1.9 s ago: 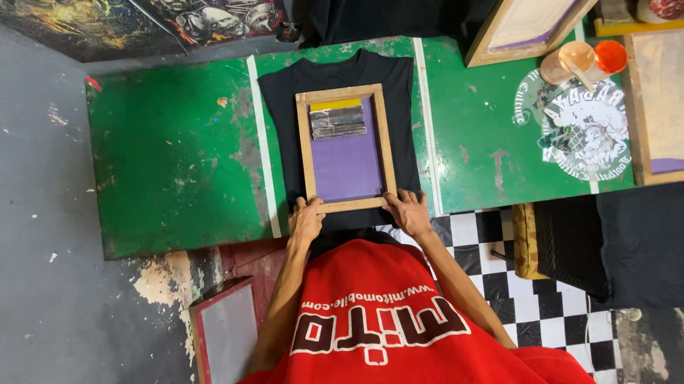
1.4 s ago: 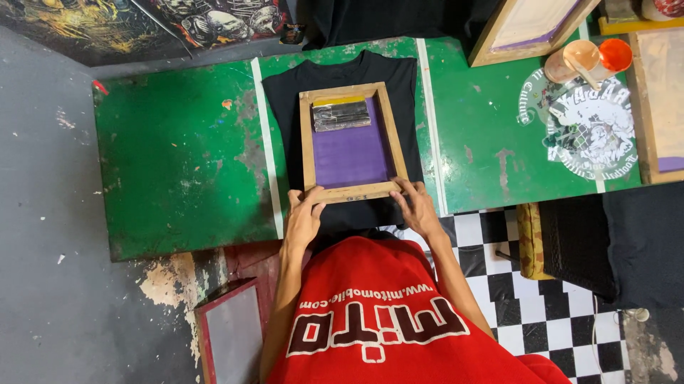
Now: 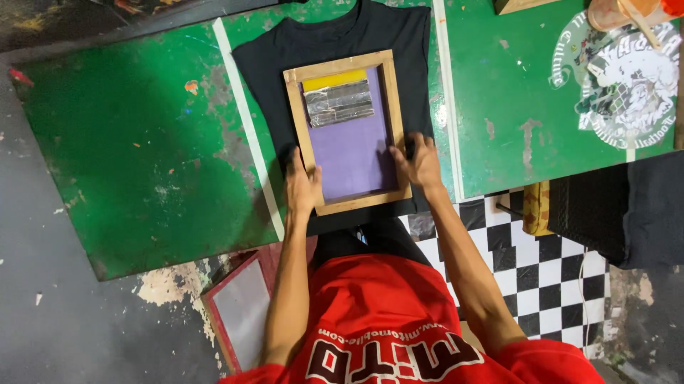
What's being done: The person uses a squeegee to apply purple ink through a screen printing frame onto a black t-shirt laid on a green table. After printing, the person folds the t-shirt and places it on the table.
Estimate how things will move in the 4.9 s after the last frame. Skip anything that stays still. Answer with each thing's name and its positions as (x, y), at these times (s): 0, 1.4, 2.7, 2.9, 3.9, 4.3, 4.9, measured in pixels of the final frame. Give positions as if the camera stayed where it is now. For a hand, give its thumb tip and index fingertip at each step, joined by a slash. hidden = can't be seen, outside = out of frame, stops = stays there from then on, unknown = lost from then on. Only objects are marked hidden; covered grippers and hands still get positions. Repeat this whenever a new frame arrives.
small wooden screen printing frame with purple mesh: (346, 133) (485, 145) (453, 94) stops
black t-shirt: (333, 48) (333, 48) (333, 48) (333, 48) (313, 111) (343, 144) (639, 263)
left hand: (318, 169)/(297, 149) (467, 155)/(445, 143) (447, 155)/(442, 165) (423, 159)/(413, 145) (260, 152)/(255, 153) (255, 172)/(247, 158) (541, 178)/(535, 166)
right hand: (391, 151)/(410, 138) (555, 149)/(568, 145) (535, 140)/(535, 155) (451, 158)/(446, 152) (389, 137)/(395, 135) (438, 155)/(435, 155) (673, 335)/(677, 328)

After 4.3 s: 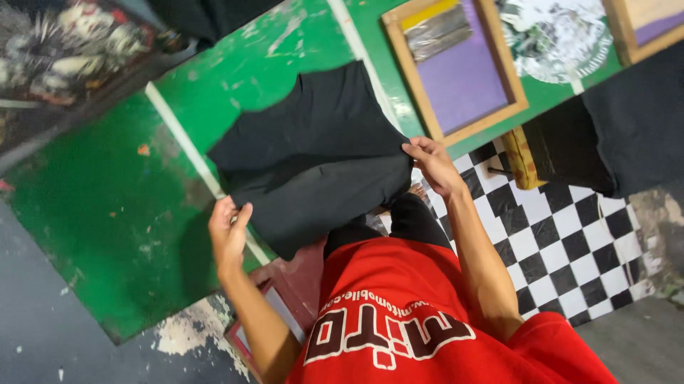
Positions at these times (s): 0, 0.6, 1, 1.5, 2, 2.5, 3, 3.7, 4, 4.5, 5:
black t-shirt: (315, 160) (496, 178) (543, 224) (572, 208) (542, 210) hidden hidden hidden hidden hidden hidden
pile of black t-shirts: (639, 128) (639, 128) (639, 128) (639, 128) (642, 161) (644, 191) outside (660, 232) (572, 254) (374, 237) (154, 193)
left hand: (249, 205)/(240, 195) (478, 138)/(469, 129) (619, 160)/(623, 152) outside (564, 188)/(557, 190) (635, 184)/(599, 176) outside outside/(656, 226) (646, 304)/(567, 240) (394, 298)/(354, 273) (179, 278)/(123, 280)
right hand: (404, 145)/(403, 146) (682, 253)/outside outside outside (650, 165)/(664, 162) (660, 171)/(658, 166) outside outside outside outside (346, 202)/(353, 211)

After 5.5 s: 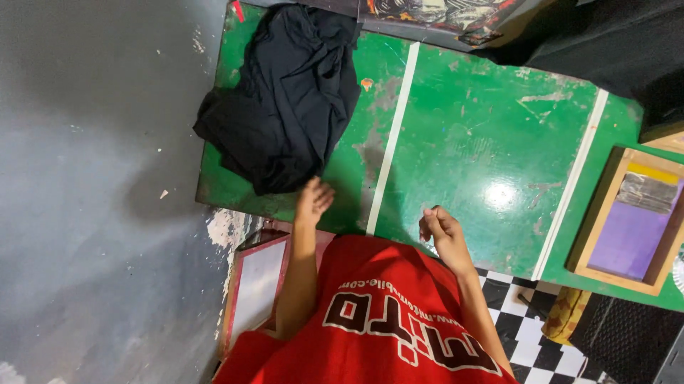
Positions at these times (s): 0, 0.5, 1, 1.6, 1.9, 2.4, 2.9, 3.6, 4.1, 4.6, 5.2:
black t-shirt with white print: hidden hidden hidden (353, 124) (336, 181) (408, 193) (483, 226) (549, 232) (591, 233) (574, 213) (565, 196)
left hand: (317, 178)/(320, 182) (316, 166)/(313, 158) (282, 161)/(279, 161) (358, 188)/(356, 180) (348, 200)/(342, 188) (380, 202)/(378, 191) (457, 189)/(458, 180) (565, 196)/(579, 186) (590, 243)/(583, 195) (591, 177)/(598, 186) (606, 110)/(610, 98)
right hand: (427, 210)/(424, 229) (321, 153)/(335, 154) (370, 147)/(368, 149) (359, 133)/(346, 151) (353, 194)/(361, 201) (454, 217)/(479, 183) (541, 262)/(542, 257) (568, 274)/(571, 285) (567, 228)/(592, 182) (578, 210)/(589, 201) (560, 231)/(572, 247)

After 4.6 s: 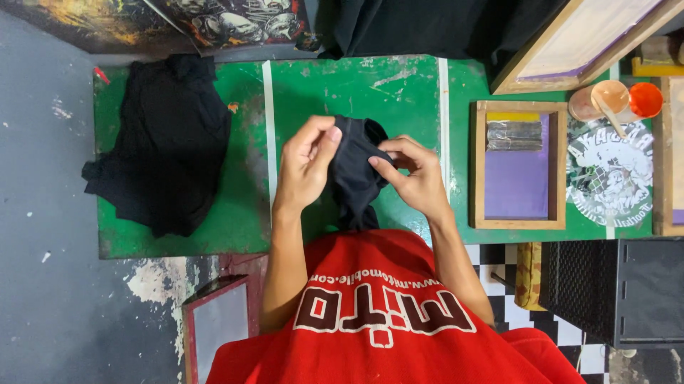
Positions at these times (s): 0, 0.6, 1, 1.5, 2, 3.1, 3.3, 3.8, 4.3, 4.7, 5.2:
black t-shirt with white print: (356, 165) (339, 153) (383, 143) (358, 142) (350, 161) (347, 151) (351, 165) (348, 158) (357, 154) (360, 160) (363, 164)
left hand: (336, 130)/(346, 136) (303, 73)/(309, 62) (369, 160)/(359, 120) (345, 84)/(338, 84) (341, 144)/(333, 122) (361, 192)/(348, 211) (352, 172)/(358, 183) (306, 179)/(323, 176) (353, 191)/(345, 172) (328, 187)/(314, 155) (320, 209)/(331, 183)
right hand: (373, 162)/(375, 150) (371, 185)/(387, 195) (392, 164)/(405, 105) (370, 162)/(383, 103) (367, 178)/(355, 139) (379, 143)/(389, 132) (403, 148)/(395, 177) (446, 123)/(389, 110) (345, 170)/(357, 165) (393, 167)/(394, 175) (420, 191)/(407, 173)

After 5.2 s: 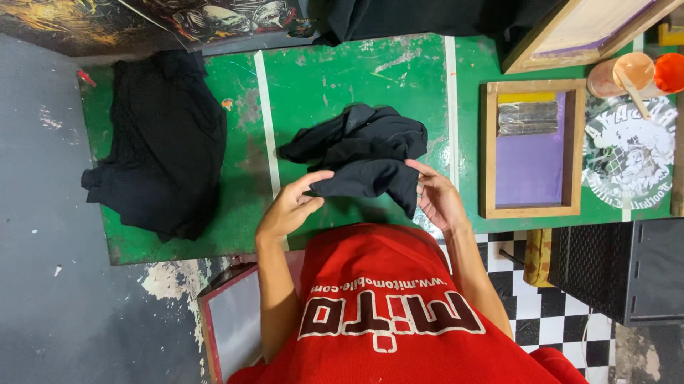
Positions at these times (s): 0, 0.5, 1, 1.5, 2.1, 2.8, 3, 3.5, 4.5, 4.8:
black t-shirt with white print: (361, 155) (363, 180) (357, 155) (358, 160) (371, 148) (370, 149) (364, 145) (371, 144) (378, 140) (376, 139)
left hand: (318, 204)/(329, 176) (318, 185)/(311, 201) (340, 180)/(342, 198) (297, 187)/(307, 189) (369, 183)/(369, 174) (367, 176)/(364, 154) (372, 184)/(367, 157) (350, 176)/(360, 164) (387, 206)/(399, 199) (373, 177)/(375, 153)
right hand: (422, 181)/(408, 162) (400, 173)/(396, 189) (340, 190)/(355, 163) (389, 168)/(396, 156) (373, 182)/(372, 176) (373, 189)/(368, 179) (382, 175)/(375, 166) (448, 150)/(446, 143) (414, 182)/(428, 154) (436, 171)/(429, 162)

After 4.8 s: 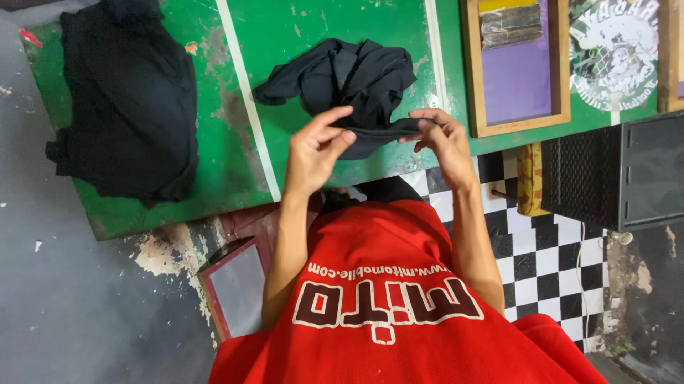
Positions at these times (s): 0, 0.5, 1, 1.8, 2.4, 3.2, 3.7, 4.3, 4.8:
black t-shirt with white print: (351, 94) (358, 101) (359, 106) (356, 125) (368, 123) (353, 121) (350, 127) (357, 118) (365, 114)
left hand: (351, 138)/(350, 111) (358, 119)/(355, 72) (360, 100)/(361, 116) (358, 136)/(354, 124) (344, 130)/(347, 131) (353, 142)/(356, 137) (342, 153)/(343, 145) (354, 134)/(346, 106) (360, 128)/(360, 128)
right hand: (420, 123)/(412, 114) (397, 103)/(400, 101) (379, 119)/(377, 119) (371, 129)/(369, 136) (393, 126)/(392, 129) (367, 140)/(369, 143) (380, 132)/(380, 137) (387, 126)/(382, 126) (390, 127)/(388, 125)

